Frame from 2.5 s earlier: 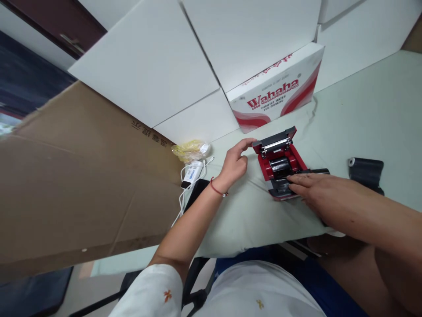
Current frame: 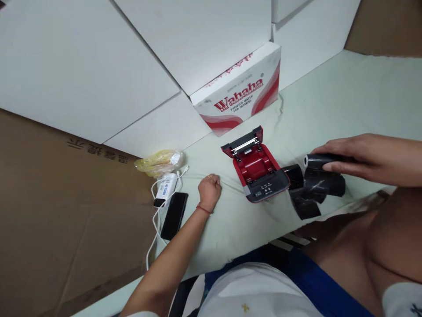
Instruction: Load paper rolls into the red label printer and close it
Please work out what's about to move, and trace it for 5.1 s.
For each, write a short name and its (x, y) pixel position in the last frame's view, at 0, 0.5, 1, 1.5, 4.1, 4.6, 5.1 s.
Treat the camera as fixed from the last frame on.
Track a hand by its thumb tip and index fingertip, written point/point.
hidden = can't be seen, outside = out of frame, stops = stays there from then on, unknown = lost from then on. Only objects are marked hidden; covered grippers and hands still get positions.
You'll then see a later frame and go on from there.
black paper roll: (291, 174) (293, 172) (274, 170) (255, 168) (254, 171) (255, 168) (304, 153)
black paper roll: (322, 162) (319, 166) (317, 169) stops
left hand: (214, 185)/(219, 186) (214, 184)/(219, 186) (214, 184)/(219, 186) (214, 185)/(220, 186) (250, 194)/(241, 173) (210, 184)/(212, 185) (213, 184)/(219, 185)
right hand: (316, 164)/(307, 160) (304, 167)/(292, 160) unknown

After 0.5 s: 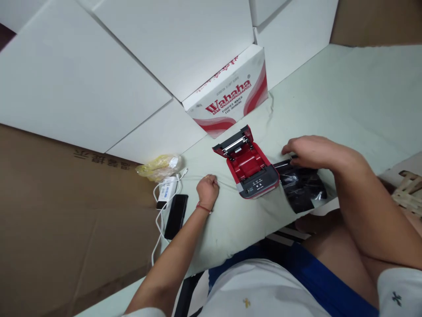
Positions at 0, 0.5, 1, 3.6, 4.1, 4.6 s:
black paper roll: (286, 167) (267, 166) (248, 166) (245, 168) (246, 166) (291, 148)
left hand: (212, 185)/(217, 186) (212, 184)/(218, 186) (213, 185)/(219, 186) (243, 191)/(236, 172) (208, 185)/(210, 185) (212, 184)/(217, 185)

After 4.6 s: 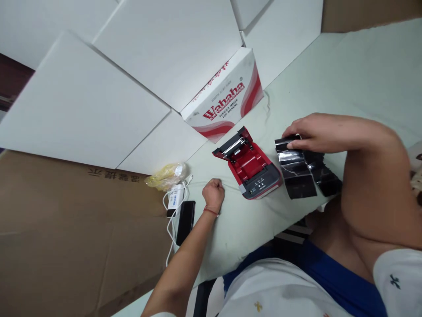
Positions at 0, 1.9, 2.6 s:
black paper roll: (289, 144) (280, 158) (280, 158)
black paper roll: (316, 163) (254, 166) (255, 164)
right hand: (289, 146)/(286, 146) (252, 168)/(246, 163) unknown

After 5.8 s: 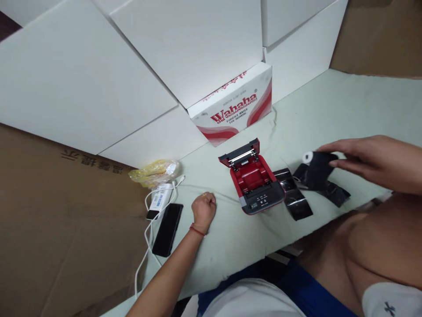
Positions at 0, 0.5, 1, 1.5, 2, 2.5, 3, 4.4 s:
black paper roll: (303, 173) (303, 173) (318, 185) (257, 179) (248, 176) (247, 178) (247, 179) hidden
left hand: (209, 204)/(214, 205) (208, 202)/(213, 204) (209, 203)/(214, 205) (209, 204)/(216, 205) (209, 203)/(216, 205) (210, 204)/(216, 205) (208, 162)/(222, 156) (241, 203)/(227, 170)
right hand: (330, 166)/(314, 160) (320, 162)/(305, 157) (327, 189)/(313, 192) (263, 181)/(255, 177) (253, 173)/(246, 171) (249, 179)/(242, 171) (262, 213)/(252, 202) (274, 212)/(259, 204)

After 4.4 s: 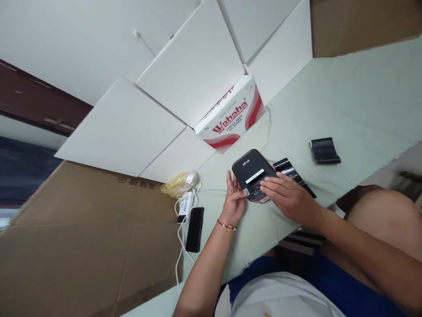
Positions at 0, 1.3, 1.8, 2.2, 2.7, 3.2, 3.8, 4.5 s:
black paper roll: (282, 166) (282, 166) (282, 166) (282, 166) (285, 164) (276, 171) (250, 171) (248, 174)
black paper roll: hidden hidden (284, 161) (304, 162) hidden hidden (301, 163) (301, 163)
left hand: (247, 194)/(232, 169) (231, 194)/(234, 194) (235, 196)/(238, 196) (230, 186)/(234, 187) (235, 192)/(233, 196) (230, 190)/(230, 188) (230, 191)/(232, 187) (214, 164)/(220, 157)

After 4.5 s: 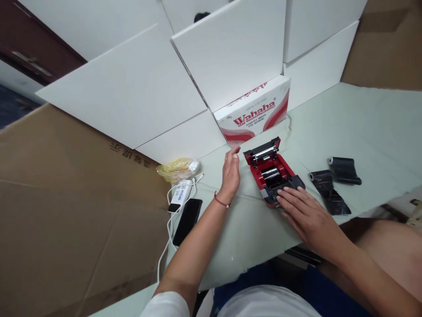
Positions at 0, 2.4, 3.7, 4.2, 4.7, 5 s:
black paper roll: (271, 174) hidden (307, 178) stops
black paper roll: (320, 177) (320, 177) hidden (275, 173) (269, 172) (268, 173)
left hand: (235, 156)/(241, 150) (230, 213)/(230, 212) (242, 221)/(247, 224) (241, 221)/(248, 224) (242, 222)/(248, 225) (235, 206)/(242, 209)

